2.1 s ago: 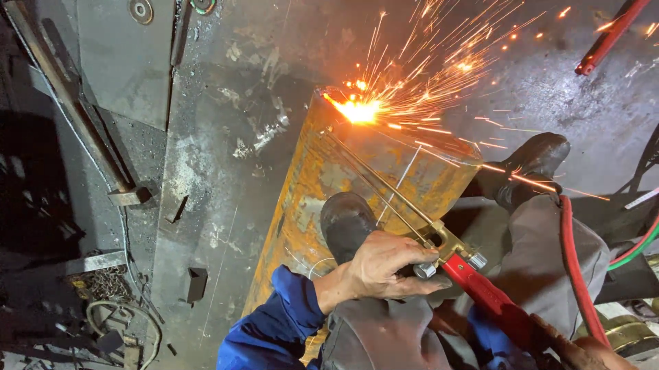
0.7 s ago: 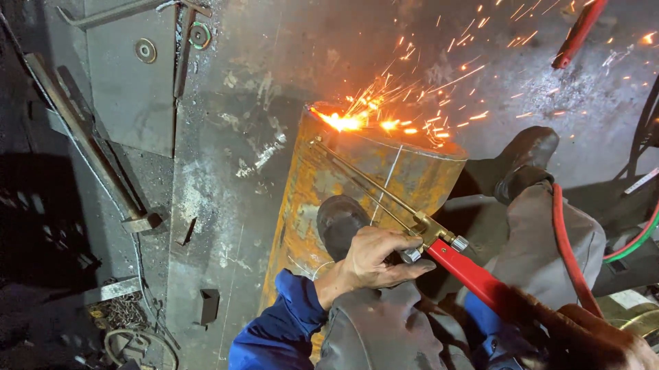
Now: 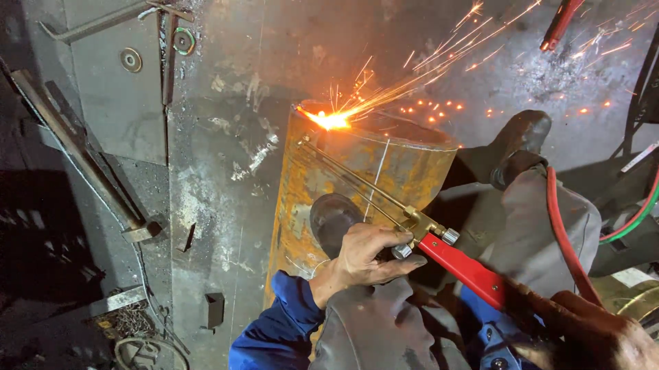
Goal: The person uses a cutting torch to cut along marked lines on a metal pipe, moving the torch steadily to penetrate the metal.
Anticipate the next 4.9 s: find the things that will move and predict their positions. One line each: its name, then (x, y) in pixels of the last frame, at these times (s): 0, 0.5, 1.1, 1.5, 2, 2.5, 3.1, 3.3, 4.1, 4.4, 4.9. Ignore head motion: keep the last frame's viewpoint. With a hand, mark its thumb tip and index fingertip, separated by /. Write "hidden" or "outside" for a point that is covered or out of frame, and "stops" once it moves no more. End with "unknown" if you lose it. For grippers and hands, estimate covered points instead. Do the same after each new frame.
red-handled brass cutting torch: (424, 232) (425, 233) (429, 234) (431, 234) (432, 234) (434, 234) (438, 220) (427, 212) (440, 233) (443, 221) (460, 219)
left hand: (419, 265)/(407, 236) (421, 266)/(408, 236) (425, 266)/(415, 237) (428, 266)/(418, 238) (428, 268)/(417, 239) (428, 271)/(418, 241) (437, 273)/(426, 240) (443, 254)/(419, 228) (440, 263)/(416, 239) (450, 256)/(430, 237) (464, 250)/(449, 225)
right hand: (528, 345)/(519, 282) (528, 341)/(519, 281) (536, 343)/(523, 286) (543, 340)/(525, 288) (551, 347)/(532, 292) (553, 346)/(535, 293) (548, 330)/(539, 270) (551, 306)/(538, 246) (558, 323)/(534, 263) (555, 310)/(542, 258) (559, 310)/(562, 262)

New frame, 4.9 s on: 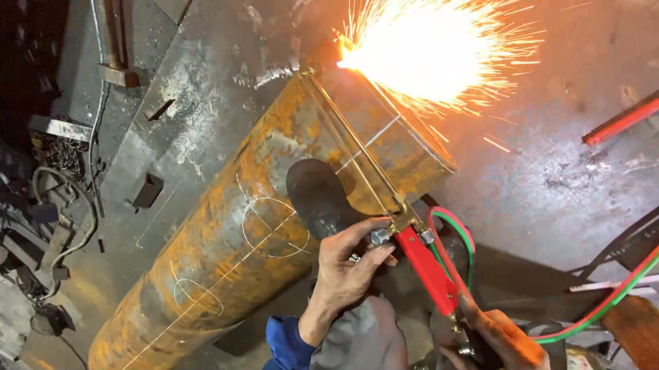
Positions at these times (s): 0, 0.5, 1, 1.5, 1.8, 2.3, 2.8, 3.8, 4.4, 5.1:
right hand: (450, 343)/(471, 300) (492, 318)/(478, 302) (466, 322)/(468, 295) (460, 358)/(466, 304) (448, 352)/(470, 301) (444, 349)/(471, 298) (455, 349)/(480, 302) (457, 352)/(484, 305) stops

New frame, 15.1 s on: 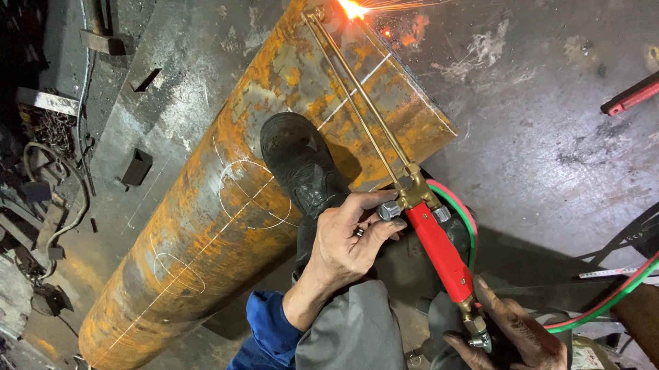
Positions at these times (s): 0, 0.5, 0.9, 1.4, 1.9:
right hand: (453, 334)/(484, 278) (456, 337)/(485, 281) (462, 338)/(487, 284) (465, 339)/(489, 286) (469, 338)/(491, 287)

